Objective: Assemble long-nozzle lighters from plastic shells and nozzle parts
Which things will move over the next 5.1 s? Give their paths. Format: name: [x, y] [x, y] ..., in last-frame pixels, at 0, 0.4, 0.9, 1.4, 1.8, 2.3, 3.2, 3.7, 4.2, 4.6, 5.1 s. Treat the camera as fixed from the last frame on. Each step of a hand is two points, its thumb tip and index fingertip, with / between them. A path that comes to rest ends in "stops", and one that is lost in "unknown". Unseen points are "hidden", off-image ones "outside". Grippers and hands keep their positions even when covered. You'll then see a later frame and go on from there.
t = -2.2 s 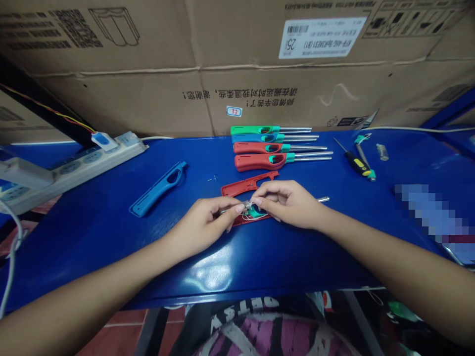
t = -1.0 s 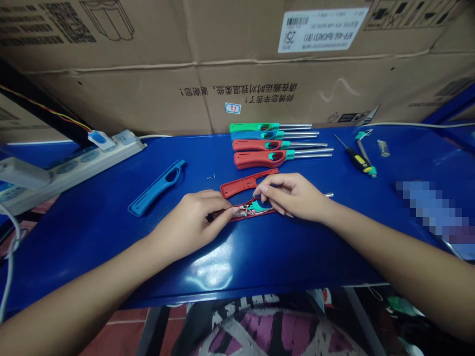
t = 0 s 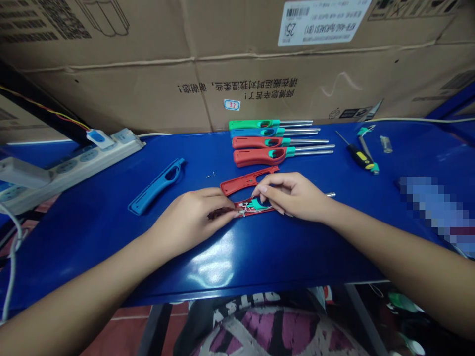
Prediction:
red plastic shell half: [248, 181] [248, 181] [248, 181] [248, 181] [248, 181] [248, 181] [248, 181] [248, 181] [250, 183] [254, 193] [254, 202]
left hand: [236, 214]/[239, 212] [235, 214]/[236, 214] [238, 214]/[239, 211] [236, 212]/[246, 206] [238, 218]/[246, 211] [238, 216]/[243, 214] [239, 215]/[253, 207] [239, 215]/[253, 207] [239, 215]/[251, 205] [233, 203]/[243, 192] [239, 215]/[245, 203]
right hand: [257, 190]/[256, 198] [256, 189]/[256, 198] [258, 187]/[258, 195] [260, 193]/[263, 196] [263, 195]/[263, 197] [258, 206]/[262, 199] [281, 199]/[276, 203] [284, 197]/[276, 199] [273, 184]/[271, 185] [268, 185]/[272, 187] [270, 209]/[262, 195]

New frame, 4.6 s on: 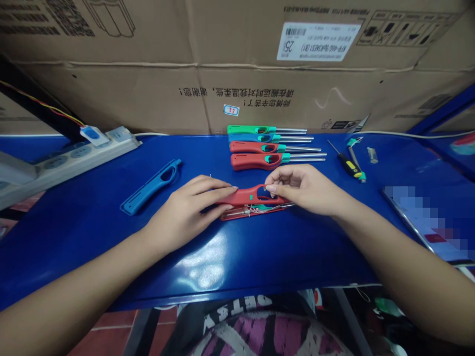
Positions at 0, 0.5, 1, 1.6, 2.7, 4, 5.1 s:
red long-nozzle lighter body: [257, 210] [256, 210] [255, 211] [251, 205] [248, 207] [247, 207] [247, 196]
red plastic shell half: [250, 196] [250, 205] [250, 206] [246, 201] [243, 204] [242, 205] [239, 196]
left hand: [229, 205]/[240, 195] [235, 217]/[240, 205] [236, 219]/[240, 207] [232, 215]/[236, 201] [238, 214]/[242, 209] [234, 214]/[240, 205] [226, 203]/[236, 191]
right hand: [264, 189]/[267, 191] [264, 212]/[257, 199] [263, 216]/[258, 200] [260, 208]/[253, 197] [249, 210]/[257, 206] [260, 209]/[262, 206] [267, 200]/[266, 194]

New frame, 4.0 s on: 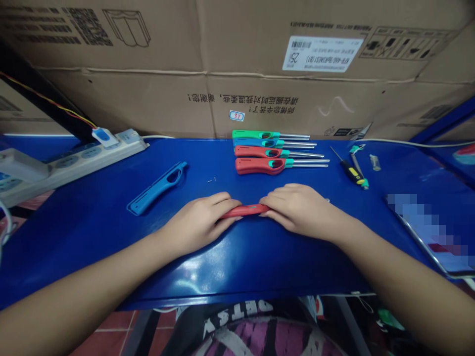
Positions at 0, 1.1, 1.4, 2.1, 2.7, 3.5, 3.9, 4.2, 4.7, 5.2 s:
red long-nozzle lighter body: [251, 211] [251, 200] [250, 205] [251, 206] [253, 211] [257, 212] [264, 211] [271, 213] stops
red plastic shell half: [246, 209] [242, 199] [242, 205] [243, 206] [243, 212] [249, 213] [254, 211] [262, 214] stops
black and yellow screwdriver: [349, 170] [349, 170] [349, 170] [349, 170] [347, 166] [252, 187] [262, 177] [284, 170] [283, 179] [282, 180]
tiny metal screw: [215, 179] [215, 179] [215, 179] [215, 179] [215, 179] [213, 180] [221, 181] [237, 191] [239, 210] [239, 211]
left hand: [238, 217]/[244, 208] [231, 206]/[240, 195] [232, 212]/[242, 202] [238, 216]/[243, 202] [229, 223]/[229, 212] [237, 226]/[246, 210] [240, 225]/[248, 205] [249, 236]/[254, 208] [241, 213]/[244, 213] [241, 216]/[244, 215]
right hand: [264, 213]/[265, 210] [271, 204]/[270, 199] [268, 206]/[272, 203] [268, 206]/[275, 206] [338, 170]/[345, 163] [252, 192]/[249, 183] [263, 179]/[263, 173] [295, 152]/[292, 164] [291, 159]/[288, 172] [288, 160]/[286, 173]

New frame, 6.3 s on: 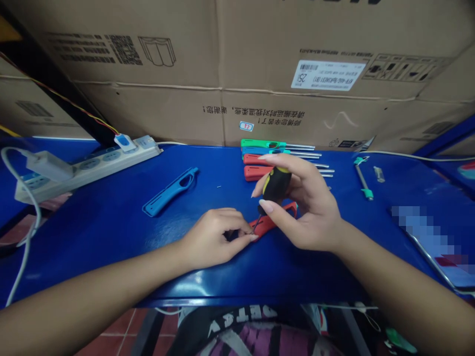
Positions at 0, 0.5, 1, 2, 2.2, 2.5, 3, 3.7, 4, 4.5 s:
red plastic shell half: [267, 222] [266, 223] [265, 224] [265, 225] [265, 226] [264, 228] [262, 229] [259, 231] [260, 230] [268, 223]
black and yellow screwdriver: [273, 191] [277, 189] [276, 191] [273, 193] [271, 195] [265, 197] [267, 200] [271, 208] [270, 203] [272, 197]
left hand: [256, 237]/[256, 240] [260, 240]/[258, 225] [256, 244]/[265, 221] [256, 243]/[263, 232] [256, 243]/[261, 233] [255, 243]/[262, 236] [255, 241]/[262, 232] [257, 242]/[263, 231] [256, 242]/[262, 232] [257, 242]/[267, 228]
right hand: [266, 207]/[266, 160] [266, 205]/[269, 162] [265, 207]/[266, 165] [263, 210]/[264, 169] [264, 212]/[261, 171] [266, 217]/[249, 173] [260, 214]/[249, 181] [259, 221]/[253, 187] [260, 216]/[253, 184] [280, 197]/[254, 171]

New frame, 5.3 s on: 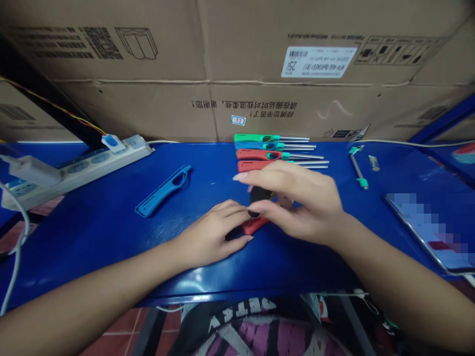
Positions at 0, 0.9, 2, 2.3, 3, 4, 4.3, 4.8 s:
right hand: [258, 201]/[240, 178] [265, 195]/[240, 168] [256, 209]/[237, 183] [262, 202]/[237, 180] [261, 204]/[236, 182] [267, 204]/[231, 186] [268, 195]/[236, 175] [261, 203]/[234, 182]

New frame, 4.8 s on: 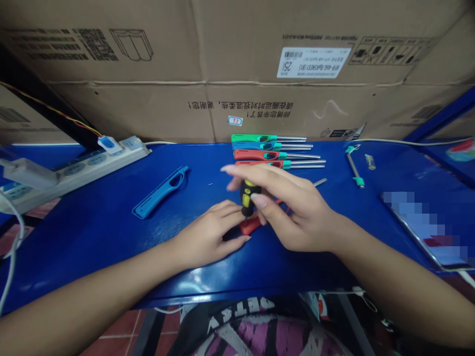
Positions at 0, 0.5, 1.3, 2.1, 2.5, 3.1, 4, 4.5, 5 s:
red long-nozzle lighter body: [258, 220] [255, 222] [260, 218] [252, 222] [269, 216] [286, 200] [264, 129] [263, 133] [262, 134]
red plastic shell half: [254, 222] [250, 226] [254, 222] [249, 225] [263, 219] [277, 200] [260, 129] [259, 133] [257, 134]
black and yellow screwdriver: [249, 199] [262, 204] [257, 193] [253, 200] [289, 189] [360, 141] [332, 161] stops
left hand: [249, 237]/[255, 225] [250, 236]/[257, 225] [249, 234]/[254, 224] [249, 231]/[253, 225] [248, 232]/[257, 217] [261, 206]/[261, 207] [247, 132]/[250, 132] [249, 139]/[250, 131] [243, 135]/[244, 136]
right hand: [256, 203]/[229, 182] [252, 209]/[235, 187] [264, 187]/[230, 172] [255, 215]/[220, 183] [271, 194]/[274, 178] [356, 141]/[349, 141] [337, 173]/[328, 165] [337, 172]/[329, 166] [331, 170]/[328, 165]

